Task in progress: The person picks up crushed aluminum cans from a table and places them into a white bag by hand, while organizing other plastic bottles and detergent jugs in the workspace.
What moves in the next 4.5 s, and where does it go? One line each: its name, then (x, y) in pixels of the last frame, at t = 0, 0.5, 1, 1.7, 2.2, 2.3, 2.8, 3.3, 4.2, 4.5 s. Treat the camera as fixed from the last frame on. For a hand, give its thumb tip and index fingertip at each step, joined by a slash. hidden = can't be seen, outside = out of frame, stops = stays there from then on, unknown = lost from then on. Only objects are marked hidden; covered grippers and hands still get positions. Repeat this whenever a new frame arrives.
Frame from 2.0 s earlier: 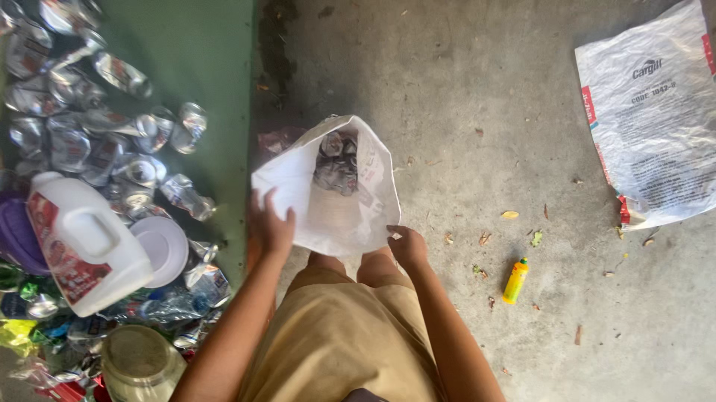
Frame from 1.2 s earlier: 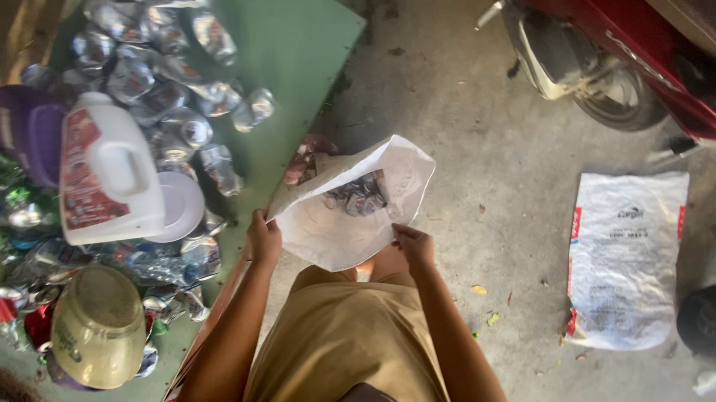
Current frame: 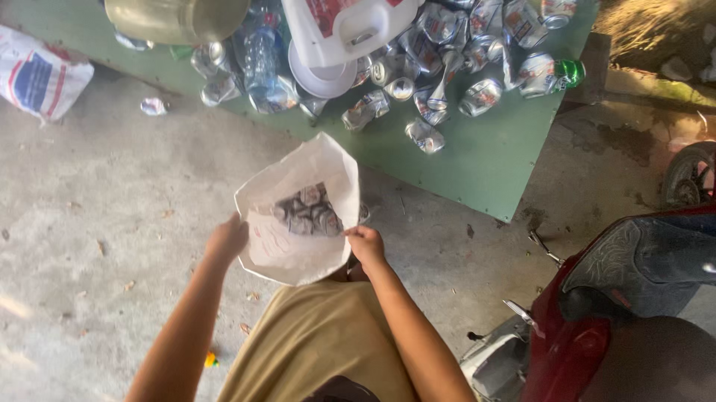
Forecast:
white woven sack: (300, 212) (353, 216) (364, 216) (360, 181) (353, 199) (353, 200) (353, 179) (343, 142) stops
small crushed silver can: (425, 135) (425, 135) (445, 129) (458, 116) (400, 138) (373, 160) hidden hidden hidden hidden
crushed silver can: (401, 87) (401, 87) (401, 87) (401, 87) (401, 87) (401, 87) (401, 87) (401, 87) (439, 16) (450, 44)
flattened silver can: (444, 80) (444, 80) (444, 80) (444, 80) (444, 80) (444, 80) (444, 80) (444, 80) (501, 19) (505, 40)
left hand: (245, 224)/(240, 220) (282, 224)/(284, 226) (297, 230)/(298, 227) (351, 230)/(323, 204) (339, 239)/(335, 235) (339, 242)/(336, 238) (329, 222)/(328, 219) (363, 169)/(363, 163) (414, 84)/(402, 78) (421, 107)/(413, 106)
right hand: (350, 237)/(343, 234) (431, 208)/(433, 203) (460, 172)/(479, 152) (469, 166)/(487, 139) (435, 189)/(439, 172) (409, 203)/(410, 187) (400, 199)/(396, 188) (456, 152)/(460, 138) (482, 107)/(480, 100) (492, 123)/(493, 123)

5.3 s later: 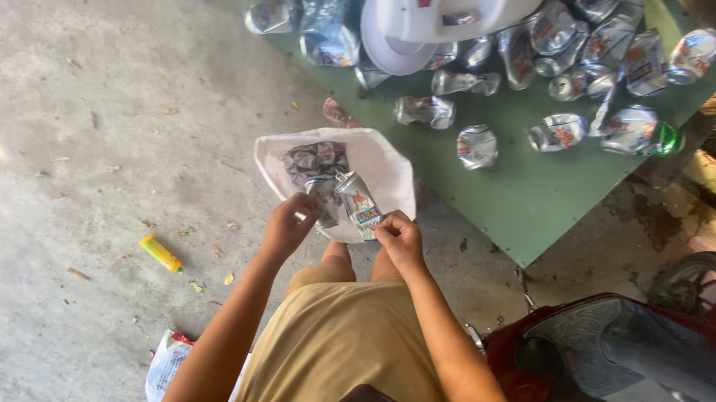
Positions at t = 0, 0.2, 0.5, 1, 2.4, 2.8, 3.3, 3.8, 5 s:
flattened silver can: (359, 205) (321, 188) hidden hidden hidden hidden hidden hidden hidden
squashed silver beer can: (477, 146) (477, 146) (477, 146) (477, 146) (477, 146) (477, 146) (477, 146) (477, 146) (434, 161)
dented silver beer can: (557, 132) (557, 132) (557, 132) (557, 132) (557, 132) (557, 132) (557, 132) (557, 132) (467, 160)
left hand: (316, 214)/(315, 203) (306, 216)/(302, 190) (303, 221)/(300, 193) (336, 233)/(335, 195) (399, 229)/(391, 191) (389, 192)/(381, 161) (392, 134)/(391, 118) (416, 95)/(419, 74) (422, 161)/(419, 145)
right hand: (376, 229)/(376, 232) (342, 234)/(339, 206) (346, 233)/(368, 194) (411, 252)/(436, 230) (482, 251)/(488, 232) (492, 231)/(490, 217) (509, 200)/(504, 187) (523, 80)/(515, 70) (459, 178)/(461, 169)

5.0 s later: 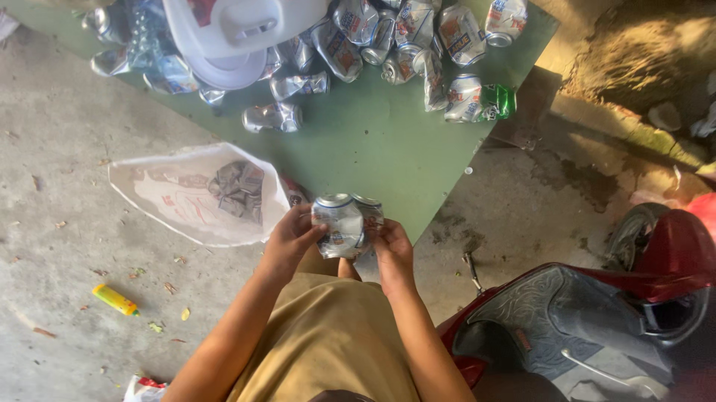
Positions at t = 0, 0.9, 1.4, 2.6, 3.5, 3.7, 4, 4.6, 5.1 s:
squashed silver beer can: (337, 224) (286, 278) (227, 286) (180, 195) hidden hidden hidden hidden hidden
dented silver beer can: (367, 219) (304, 289) (241, 296) (210, 201) hidden hidden hidden hidden hidden
left hand: (323, 228)/(320, 212) (270, 322)/(271, 284) (190, 319)/(199, 290) (145, 221)/(135, 196) (227, 305)/(227, 275) (229, 306)/(228, 286) (231, 331)/(225, 312) (229, 351)/(222, 332) (206, 358)/(197, 341)
right hand: (372, 233)/(375, 222) (282, 320)/(287, 297) (203, 310)/(212, 300) (257, 275)/(262, 263) (263, 303)/(262, 296) (256, 315)/(244, 317) (313, 311)/(301, 316) (327, 314)/(328, 324) (309, 290)/(312, 295)

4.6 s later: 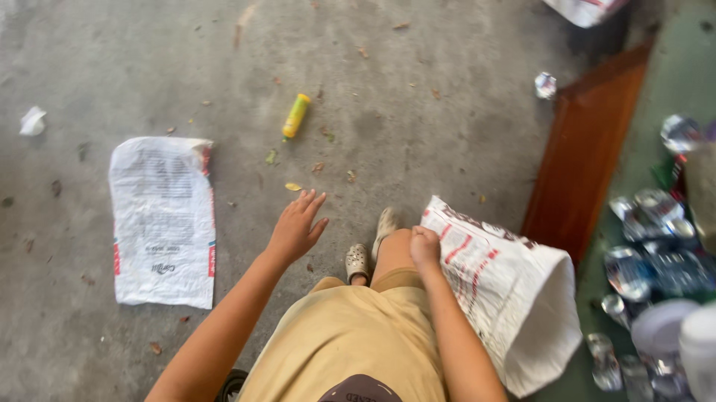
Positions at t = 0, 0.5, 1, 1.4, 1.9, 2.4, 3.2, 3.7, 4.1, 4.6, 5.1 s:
left hand: (326, 221)/(322, 195) (288, 207)/(281, 181) (279, 31)/(274, 5) outside outside outside outside outside outside unknown
right hand: (417, 233)/(414, 243) (417, 201)/(414, 207) (376, 84)/(386, 48) outside outside outside outside outside outside outside unknown

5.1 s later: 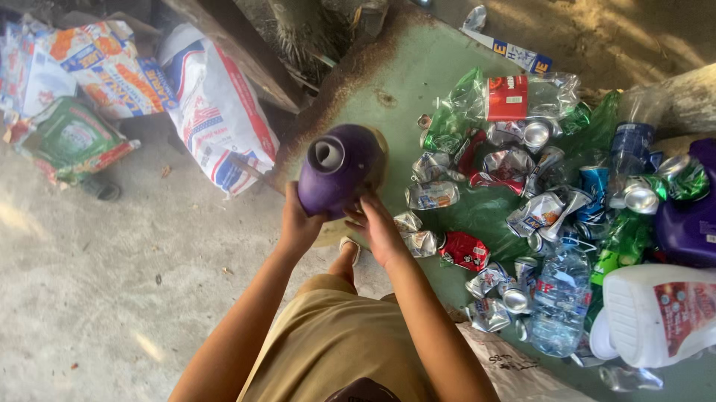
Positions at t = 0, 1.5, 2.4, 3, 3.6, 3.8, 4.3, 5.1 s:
translucent yellowish Carlsberg bucket: (349, 184) (368, 136) stops
purple detergent jug with spout: (338, 170) (365, 127) stops
crushed silver Tiger can: hidden (498, 283) (470, 260) (509, 247) (416, 235) (415, 237) (430, 241) (438, 249)
crumpled silver can: (487, 280) (487, 280) (487, 280) (475, 259) (467, 245) (467, 243) (462, 242) (462, 248)
left hand: (324, 211)/(307, 186) (320, 197)/(321, 198) (413, 239)/(424, 208) (428, 238)/(431, 234) (390, 237)/(393, 230) (390, 238)/(394, 233) (407, 243)/(408, 237) (416, 251)/(416, 244)
right hand: (365, 196)/(364, 181) (386, 216)/(391, 205) (443, 268)/(474, 253) (464, 272)/(470, 253) (446, 255)/(449, 249) (447, 254)/(446, 242) (456, 253)/(450, 248) (461, 256)/(448, 255)

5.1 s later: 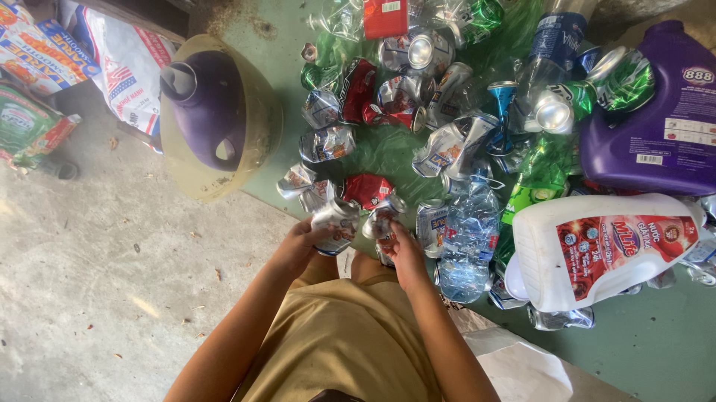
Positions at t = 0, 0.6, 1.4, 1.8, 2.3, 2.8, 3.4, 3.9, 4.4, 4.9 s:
crushed silver Tiger can: (335, 227) (352, 228) (337, 222) (323, 212) (332, 220) (350, 195) (405, 257) (414, 385) outside outside
crumpled silver can: (383, 219) (370, 245) hidden hidden hidden hidden (370, 263) (377, 358) outside outside
crushed silver and blue can: (386, 252) (386, 252) (391, 241) (389, 242) (371, 242) (383, 235) (397, 291) (382, 398) outside outside
left hand: (330, 228)/(336, 219) (341, 225)/(349, 229) (325, 218)/(333, 220) (309, 205)/(321, 207) (319, 206)/(334, 210) (336, 185)/(356, 182) (380, 232)/(385, 240) (399, 330)/(398, 331) outside outside
right hand: (396, 224)/(387, 224) (387, 244)/(371, 245) (396, 247)/(391, 244) (392, 251)/(392, 243) (382, 245)/(384, 244) (380, 242)/(398, 224) (384, 281)/(376, 275) (372, 356)/(376, 338) outside outside

